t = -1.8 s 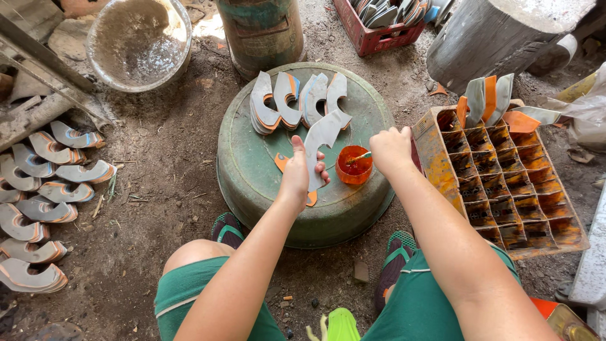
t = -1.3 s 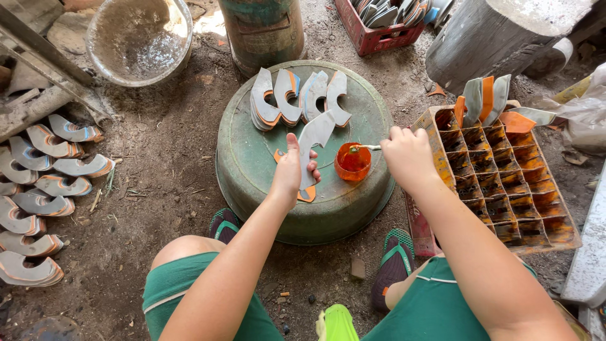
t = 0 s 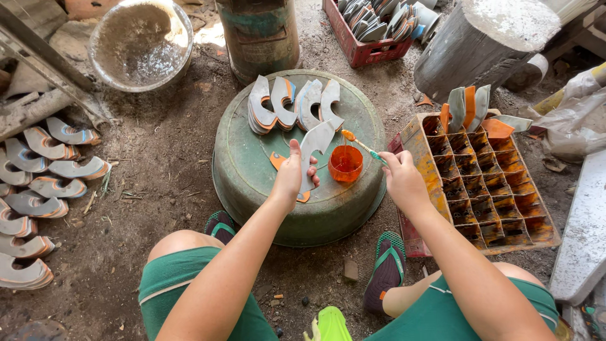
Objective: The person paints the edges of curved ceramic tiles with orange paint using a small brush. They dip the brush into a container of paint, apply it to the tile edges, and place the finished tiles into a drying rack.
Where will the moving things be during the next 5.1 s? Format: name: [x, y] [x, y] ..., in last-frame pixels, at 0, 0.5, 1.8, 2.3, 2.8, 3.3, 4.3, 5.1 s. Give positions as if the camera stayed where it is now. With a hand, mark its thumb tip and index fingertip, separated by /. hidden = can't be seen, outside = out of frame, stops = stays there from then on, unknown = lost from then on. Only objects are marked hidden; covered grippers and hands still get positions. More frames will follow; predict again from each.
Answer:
green and white toothbrush: [370, 152] [392, 131] [370, 164] [369, 158] [369, 153] [341, 160] [343, 155] [357, 146]
right hand: [384, 170]/[380, 156] [406, 153]/[406, 138] [385, 174]/[384, 166] [383, 172]/[382, 167] [374, 170]/[370, 164] [359, 171]/[359, 165] [358, 171]/[358, 162] [369, 164]/[368, 156]

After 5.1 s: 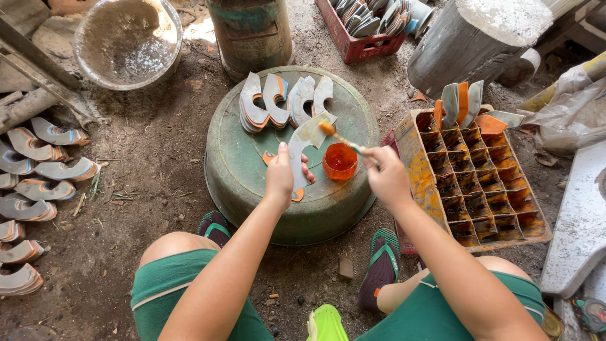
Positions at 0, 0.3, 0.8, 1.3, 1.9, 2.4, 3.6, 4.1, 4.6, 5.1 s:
green and white toothbrush: [350, 144] [362, 134] [332, 154] [344, 147] [366, 136] [344, 141] [371, 134] [327, 159] [339, 155] [344, 144]
left hand: [279, 143]/[302, 160] [282, 145]/[305, 162] [281, 145]/[300, 156] [282, 147]/[298, 154] [282, 147]/[296, 155] [283, 146]/[296, 154] [281, 147]/[296, 158] [276, 145]/[300, 159] [273, 143]/[292, 154] [276, 144]/[292, 153]
right hand: [362, 161]/[361, 154] [370, 154]/[369, 150] [350, 170]/[350, 163] [359, 166]/[359, 160] [371, 153]/[372, 146] [354, 160]/[354, 152] [376, 151]/[378, 145] [349, 171]/[346, 162] [359, 168]/[358, 162] [358, 162]/[357, 153]

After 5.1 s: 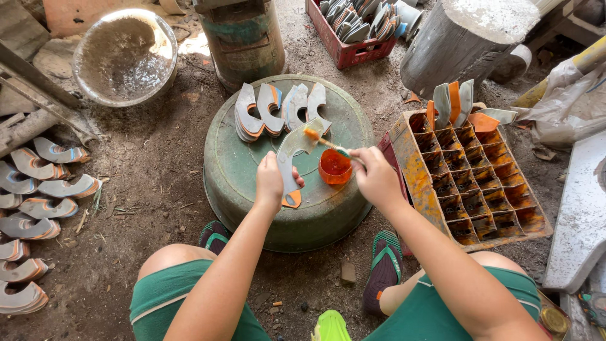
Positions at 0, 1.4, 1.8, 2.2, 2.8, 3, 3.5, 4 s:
flat gray curved piece: [289, 148] [301, 140] [308, 148] [302, 145] stops
green and white toothbrush: [336, 148] [363, 128] [343, 151] [344, 143] [343, 143] [342, 146] [320, 157] [346, 137]
left hand: [270, 151]/[286, 159] [296, 157]/[284, 160] [299, 174]/[287, 159] [293, 169]/[285, 153] [291, 168]/[290, 149] [294, 168]/[293, 149] [295, 169]/[293, 152] [294, 170]/[288, 153]
right hand: [351, 165]/[349, 157] [373, 142]/[364, 139] [363, 160]/[360, 153] [363, 156]/[358, 150] [359, 158]/[357, 150] [357, 159]/[357, 154] [342, 163]/[342, 158] [355, 153]/[355, 148]

